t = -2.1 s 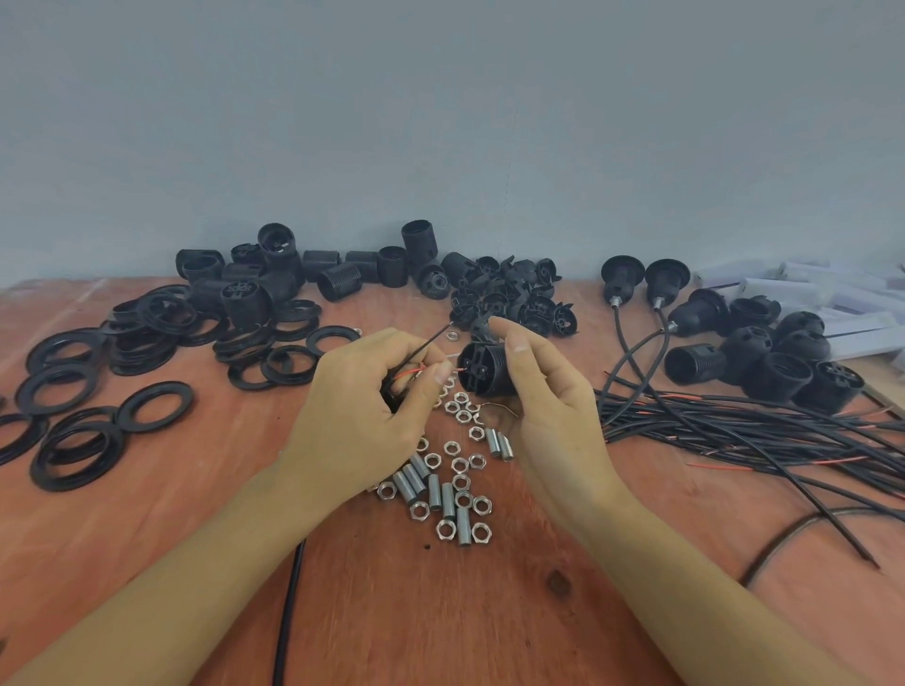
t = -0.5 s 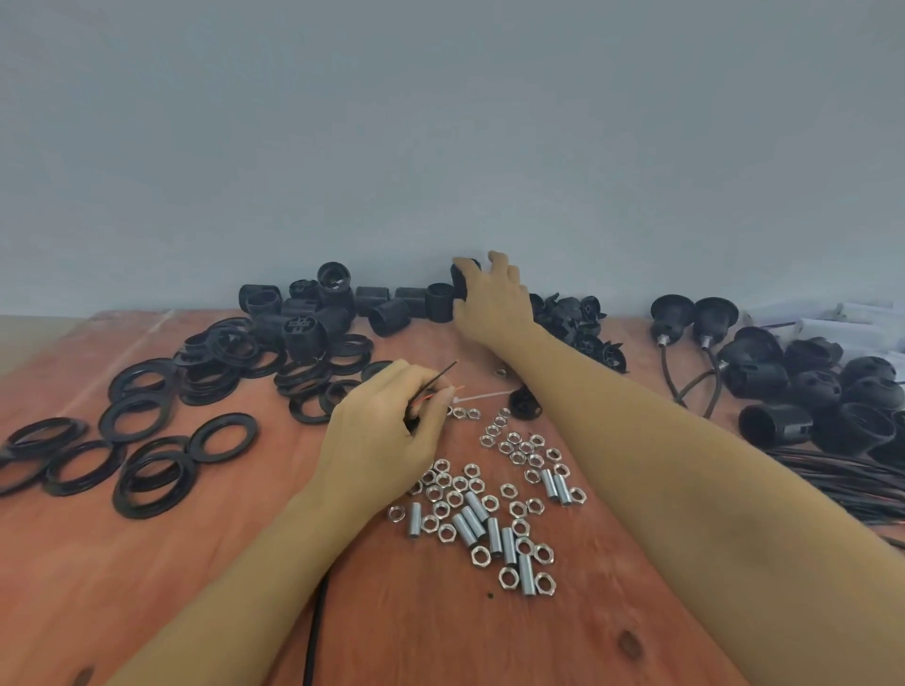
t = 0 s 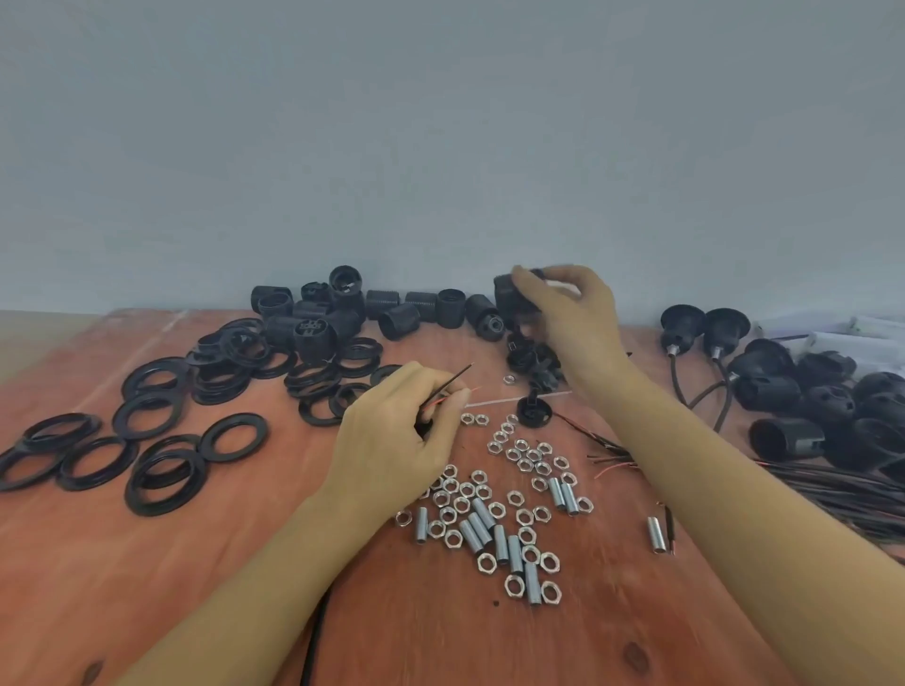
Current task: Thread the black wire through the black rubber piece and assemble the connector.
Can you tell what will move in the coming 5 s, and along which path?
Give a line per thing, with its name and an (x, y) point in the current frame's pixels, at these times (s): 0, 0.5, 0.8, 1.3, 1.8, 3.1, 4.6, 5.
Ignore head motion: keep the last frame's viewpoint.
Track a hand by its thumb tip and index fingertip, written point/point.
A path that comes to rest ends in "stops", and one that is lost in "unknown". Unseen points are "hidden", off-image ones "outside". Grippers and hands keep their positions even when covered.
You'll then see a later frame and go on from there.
black lamp socket body: (518, 293) (606, 457) (611, 454) (613, 457) (610, 455) (617, 456) (614, 448) (606, 442)
black two-core cable: (318, 622) hidden hidden hidden hidden hidden (332, 678) (381, 607)
black socket cap with metal stem: (423, 423) (483, 462) (483, 461) (481, 460) (478, 458) (476, 459) (464, 454) hidden
left hand: (461, 385)/(459, 394) (541, 422)/(537, 429) (539, 419)/(534, 431) (537, 419)/(531, 427) (530, 418)/(524, 429) (528, 423)/(528, 416) (528, 434)/(530, 434) (516, 408)/(525, 409)
right hand: (516, 267)/(528, 276) (571, 389)/(540, 423) (579, 390)/(541, 415) (592, 396)/(546, 407) (589, 400)/(550, 399) (565, 422)/(549, 405) (561, 420)/(549, 396) (572, 418)/(570, 405)

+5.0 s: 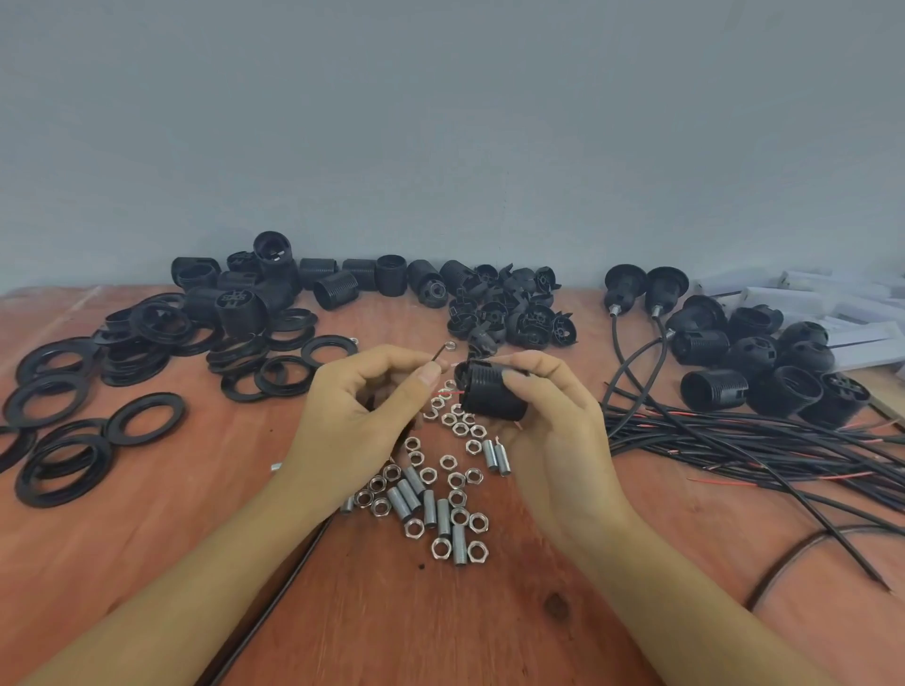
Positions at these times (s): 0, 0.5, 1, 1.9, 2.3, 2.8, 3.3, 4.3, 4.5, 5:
black lamp socket body: (491, 390) (514, 410) (521, 414) (525, 413) (524, 413) (523, 412) (514, 412) (511, 414) (508, 419) (535, 373)
black two-core cable: (290, 580) (299, 580) (299, 593) (253, 655) (267, 637) (263, 644) (272, 621) (268, 636) (253, 666) (322, 568)
black socket cap with metal stem: hidden hidden hidden (420, 455) (407, 431) (406, 431) (407, 431) (410, 433) (416, 439) (434, 398)
left hand: (436, 369)/(447, 370) (478, 409)/(472, 411) (467, 409)/(487, 396) (481, 403)/(502, 379) (469, 405)/(486, 396) (464, 404)/(484, 398) (467, 406)/(474, 405) (464, 405)/(482, 414) (464, 412)/(478, 415) (472, 437)/(461, 361)
right hand: (494, 376)/(492, 363) (525, 400)/(523, 355) (528, 400)/(529, 369) (529, 396)/(530, 377) (538, 399)/(528, 379) (531, 401)/(523, 382) (525, 397)/(502, 380) (522, 397)/(502, 364) (517, 406)/(498, 379) (543, 340)/(550, 333)

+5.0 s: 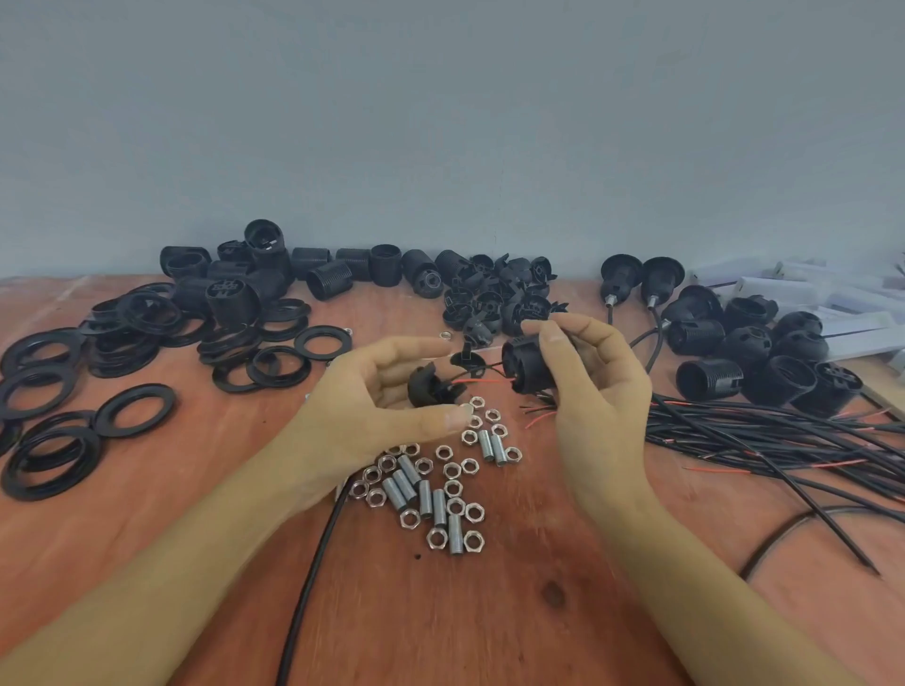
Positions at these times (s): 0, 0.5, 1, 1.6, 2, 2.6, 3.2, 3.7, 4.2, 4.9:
black lamp socket body: (532, 362) (508, 362) (509, 365) (497, 381) (493, 401) (509, 402) (501, 413) (355, 294) (313, 286) (455, 396)
black two-core cable: (317, 559) (322, 573) (319, 581) (303, 568) (286, 573) (254, 634) (235, 652) (264, 569) (259, 541) (231, 581)
black socket cap with metal stem: (430, 388) (461, 396) (470, 394) (453, 391) (458, 408) (470, 401) (470, 422) (334, 332) (293, 320) (405, 409)
black plastic shade ring: (357, 371) (357, 371) (357, 371) (357, 371) (357, 371) (357, 371) (357, 371) (357, 371) (370, 320) (475, 387)
left hand: (469, 426)/(457, 350) (497, 418)/(515, 368) (496, 413)/(515, 350) (461, 378)/(504, 384) (470, 389)/(499, 425) (499, 440)/(480, 335) (502, 451)/(493, 355) (344, 317)/(352, 297) (307, 307)/(303, 279) (431, 404)/(448, 369)
right hand: (540, 328)/(547, 321) (504, 344)/(506, 307) (496, 349)/(498, 311) (500, 340)/(487, 375) (470, 356)/(502, 391) (516, 347)/(487, 412) (516, 343)/(471, 390) (436, 363)/(433, 358) (367, 334)/(363, 327) (471, 448)/(460, 346)

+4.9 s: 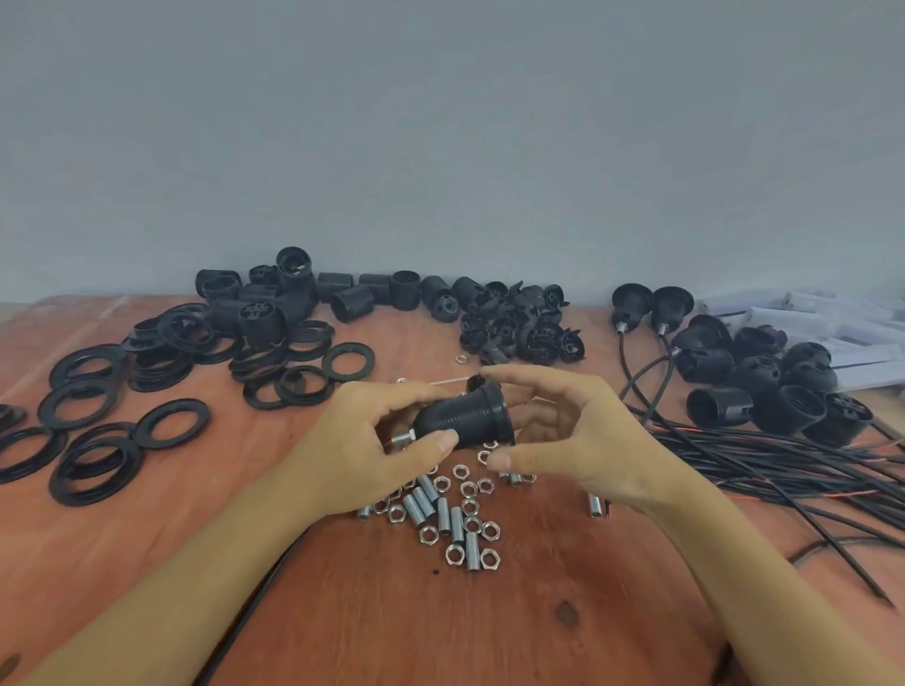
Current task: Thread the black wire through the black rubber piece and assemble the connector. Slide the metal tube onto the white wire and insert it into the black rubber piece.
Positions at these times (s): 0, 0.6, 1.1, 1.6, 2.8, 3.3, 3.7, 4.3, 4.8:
black lamp socket body: (475, 417) (500, 430) (509, 427) (470, 382) (462, 384) (600, 328) (683, 279) (691, 308) (691, 308)
black two-core cable: (266, 587) hidden hidden hidden hidden (476, 478) (700, 428) (731, 427) (731, 427)
black socket cap with metal stem: (428, 429) (454, 432) (456, 432) (427, 395) (428, 403) (590, 351) (677, 308) (678, 322) (678, 322)
black plastic shade ring: (499, 410) (529, 432) (533, 426) (489, 377) (480, 376) (603, 311) (680, 268) (693, 302) (693, 302)
left hand: (452, 424)/(468, 391) (475, 449)/(483, 389) (476, 444)/(480, 384) (451, 410)/(440, 348) (462, 415)/(437, 363) (387, 351)/(416, 381) (390, 361)/(373, 413) (406, 389)/(402, 402) (440, 437)/(443, 414)
right hand: (490, 468)/(480, 370) (514, 394)/(541, 456) (538, 342)/(541, 399) (571, 333)/(531, 339) (458, 399)/(472, 370) (615, 301)/(571, 325) (664, 295)/(696, 277) (510, 369)/(516, 363) (474, 466)/(492, 447)

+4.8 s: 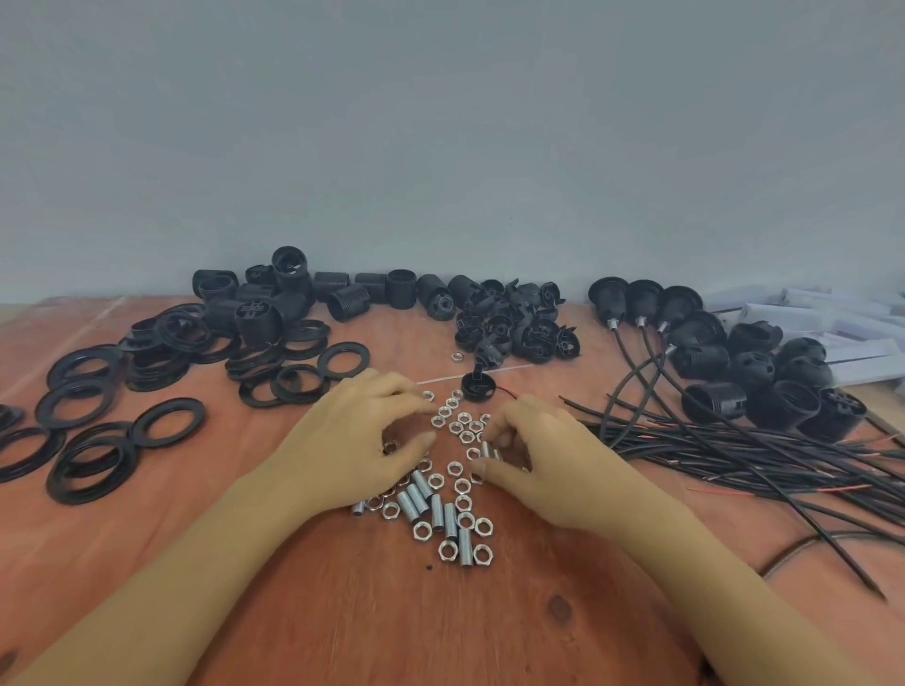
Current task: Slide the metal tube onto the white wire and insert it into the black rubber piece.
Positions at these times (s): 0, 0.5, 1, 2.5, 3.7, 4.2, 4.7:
threaded metal tube: (488, 451) (478, 416) (476, 414) (480, 398) (488, 404) (475, 400) (484, 410)
left hand: (434, 434)/(437, 411) (445, 436)/(435, 442) (451, 430)/(447, 434) (456, 396)/(475, 382) (475, 408)/(481, 387) (463, 410)/(475, 386) (472, 413)/(485, 392)
right hand: (467, 463)/(485, 444) (465, 424)/(473, 410) (468, 423)/(475, 402) (480, 402)/(473, 379) (497, 372)/(488, 433) (481, 394)/(476, 435) (490, 382)/(481, 440)

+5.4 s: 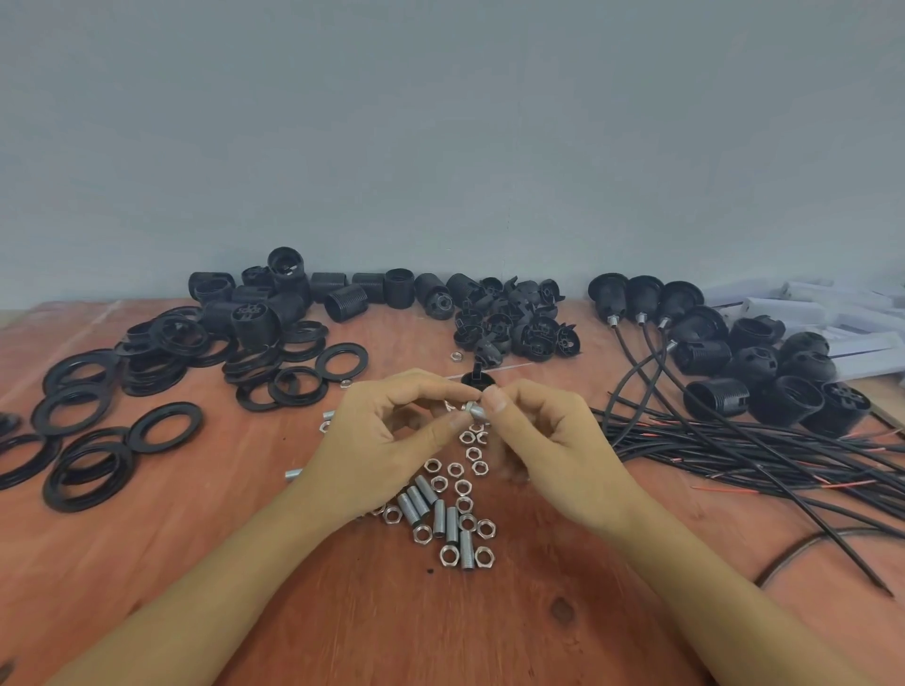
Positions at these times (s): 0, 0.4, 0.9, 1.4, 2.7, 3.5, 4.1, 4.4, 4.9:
threaded metal tube: (477, 410) (482, 417) (475, 411) (465, 410) (427, 383) (445, 405) (442, 384) (445, 392) (468, 410)
silver hex nut: (465, 409) (470, 413) (467, 408) (461, 410) (425, 374) (447, 406) (436, 384) (446, 392) (470, 409)
black domed socket cap: (478, 382) (478, 382) (478, 382) (478, 382) (486, 382) (467, 400) (473, 387) (466, 394) (494, 409)
left hand: (470, 417)/(481, 393) (470, 422)/(483, 397) (470, 417)/(477, 394) (469, 418)/(477, 396) (422, 375)/(440, 363) (442, 394)/(447, 405) (429, 379)/(440, 389) (440, 387)/(448, 395) (462, 420)/(470, 400)
right hand: (483, 391)/(474, 437) (488, 385)/(476, 450) (482, 391)/(470, 439) (478, 393)/(470, 441) (480, 392)/(484, 395) (481, 421)/(483, 369) (479, 413)/(490, 369) (474, 425)/(484, 376) (501, 372)/(492, 426)

